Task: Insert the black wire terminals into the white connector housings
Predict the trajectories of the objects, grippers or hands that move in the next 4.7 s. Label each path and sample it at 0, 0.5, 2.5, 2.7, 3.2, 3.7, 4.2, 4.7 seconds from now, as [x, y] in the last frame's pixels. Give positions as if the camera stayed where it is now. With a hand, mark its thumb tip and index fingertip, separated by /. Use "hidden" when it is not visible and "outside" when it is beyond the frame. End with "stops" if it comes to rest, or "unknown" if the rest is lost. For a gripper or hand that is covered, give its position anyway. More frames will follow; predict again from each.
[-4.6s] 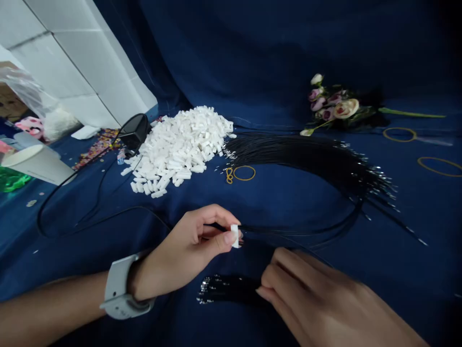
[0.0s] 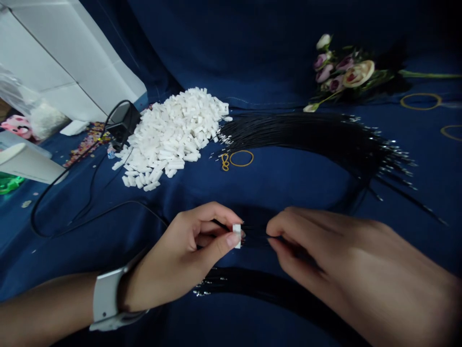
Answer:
white connector housing: [237, 236] [236, 240] [227, 218] [228, 220] [230, 223] [230, 221] [227, 217] [227, 217]
black wire with metal terminal: hidden hidden [255, 236] [246, 226] [242, 231] [240, 230] [289, 220] hidden
black wire with metal terminal: hidden hidden hidden hidden hidden hidden [233, 286] [249, 231]
left hand: [244, 233]/[244, 230] [244, 236]/[245, 234] [237, 214]/[232, 213] [239, 214]/[234, 215] [243, 224]/[235, 218] [243, 223]/[235, 218] [238, 211]/[234, 208] [236, 209]/[236, 199]
right hand: [283, 237]/[277, 252] [291, 241]/[265, 256] [269, 237]/[255, 240] [264, 228]/[253, 242] [262, 232]/[246, 242] [277, 240]/[245, 246] [257, 265]/[254, 290] [270, 233]/[253, 240]

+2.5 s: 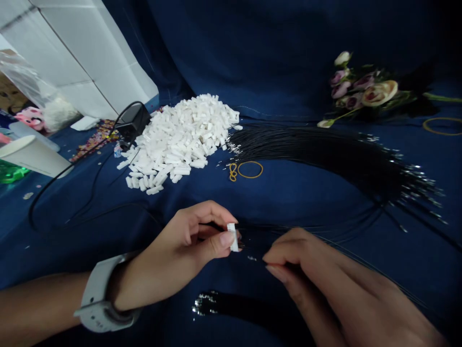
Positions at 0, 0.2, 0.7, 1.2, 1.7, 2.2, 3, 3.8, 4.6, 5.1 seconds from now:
black wire with metal terminal: [261, 260] [252, 249] [248, 254] [246, 254] [303, 249] hidden hidden hidden hidden hidden
black wire with metal terminal: hidden hidden hidden hidden [234, 318] [256, 256] [258, 254] [256, 257] [252, 249] hidden
left hand: [244, 235]/[238, 232] [246, 235]/[239, 234] [249, 246]/[241, 239] [250, 246]/[241, 239] [245, 231]/[240, 227] [243, 229]/[242, 217] [243, 234]/[242, 227] [246, 241]/[243, 232] [246, 237]/[241, 229] [247, 248]/[242, 232]
right hand: [278, 264]/[261, 265] [273, 254]/[259, 268] [270, 258]/[251, 266] [288, 273]/[250, 272] [262, 296]/[258, 326] [280, 261]/[260, 267] [276, 253]/[268, 272] [273, 257]/[267, 275] [271, 280]/[246, 274] [273, 304]/[266, 318]

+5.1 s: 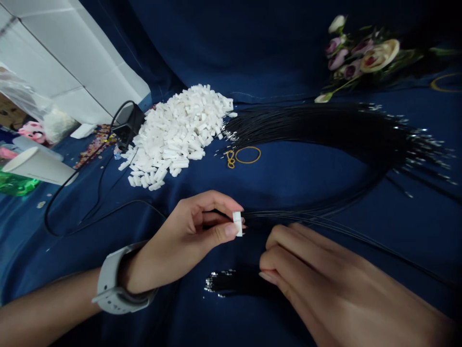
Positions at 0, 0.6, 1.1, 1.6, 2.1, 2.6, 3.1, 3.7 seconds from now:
white connector housing: [238, 224] [231, 215] [231, 215] [231, 216] [229, 216] [230, 218] [235, 222] [236, 224]
black wire with metal terminal: [254, 274] [264, 247] [262, 234] [260, 230] [259, 229] [256, 231] [249, 233] [249, 236]
left hand: [250, 227]/[243, 213] [240, 214]/[238, 202] [241, 214]/[239, 203] [241, 216]/[240, 205] [240, 214]/[238, 204] [243, 217]/[237, 210] [249, 221]/[241, 214] [247, 222]/[242, 210]
right hand: [279, 275]/[274, 290] [285, 256]/[271, 254] [284, 237]/[267, 235] [286, 231]/[268, 235] [285, 235]/[266, 236] [279, 234]/[261, 244] [287, 235]/[256, 242] [276, 238]/[259, 252]

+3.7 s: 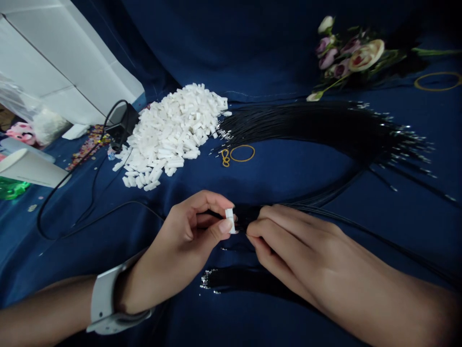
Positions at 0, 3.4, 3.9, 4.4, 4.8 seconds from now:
white connector housing: hidden hidden [195, 152] [244, 187] [243, 187]
black wire with metal terminal: hidden [232, 276] [260, 300] [274, 261] [283, 232]
left hand: [240, 218]/[236, 207] [188, 145]/[190, 130] [197, 151]/[195, 154] [247, 209]/[260, 205] [251, 222]/[260, 220]
right hand: [269, 233]/[253, 248] [249, 275]/[240, 276] [290, 284]/[277, 311] unknown

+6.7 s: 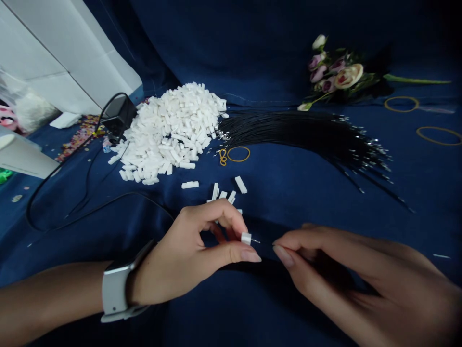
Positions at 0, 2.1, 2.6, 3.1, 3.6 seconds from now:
white connector housing: [246, 239] [233, 223] [233, 228] [232, 224] [233, 229]
black wire with metal terminal: [269, 244] [260, 213] [261, 216] [261, 214] [262, 217]
black wire with metal terminal: hidden hidden [254, 261] [265, 243] [274, 228]
left hand: [260, 252]/[247, 242] [239, 222]/[238, 219] [234, 227]/[238, 223] [234, 224]/[238, 217] [236, 226]/[240, 224]
right hand: [285, 248]/[279, 256] [280, 251]/[259, 249] [266, 248]/[270, 270] unknown

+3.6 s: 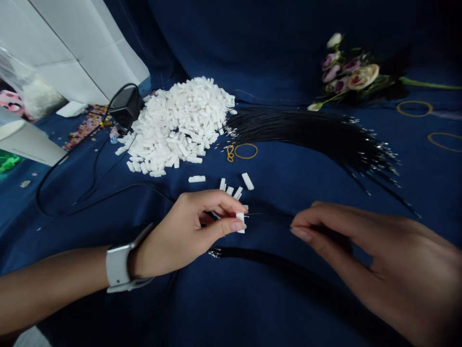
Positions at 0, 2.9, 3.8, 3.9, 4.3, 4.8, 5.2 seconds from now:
black wire with metal terminal: [271, 213] [273, 218] [274, 204] [274, 204] [277, 207] stops
black wire with metal terminal: [280, 225] [280, 222] [281, 206] [278, 206] [282, 210] stops
black wire with metal terminal: hidden [258, 250] [258, 250] [258, 250] [257, 249] [270, 229] [265, 233]
left hand: [244, 221]/[247, 219] [246, 225]/[252, 220] [245, 212]/[245, 212] [245, 214]/[245, 211] [252, 229]/[247, 219] [251, 220]/[249, 208] [253, 224]/[256, 209]
right hand: [299, 235]/[293, 231] [294, 232]/[298, 242] unknown

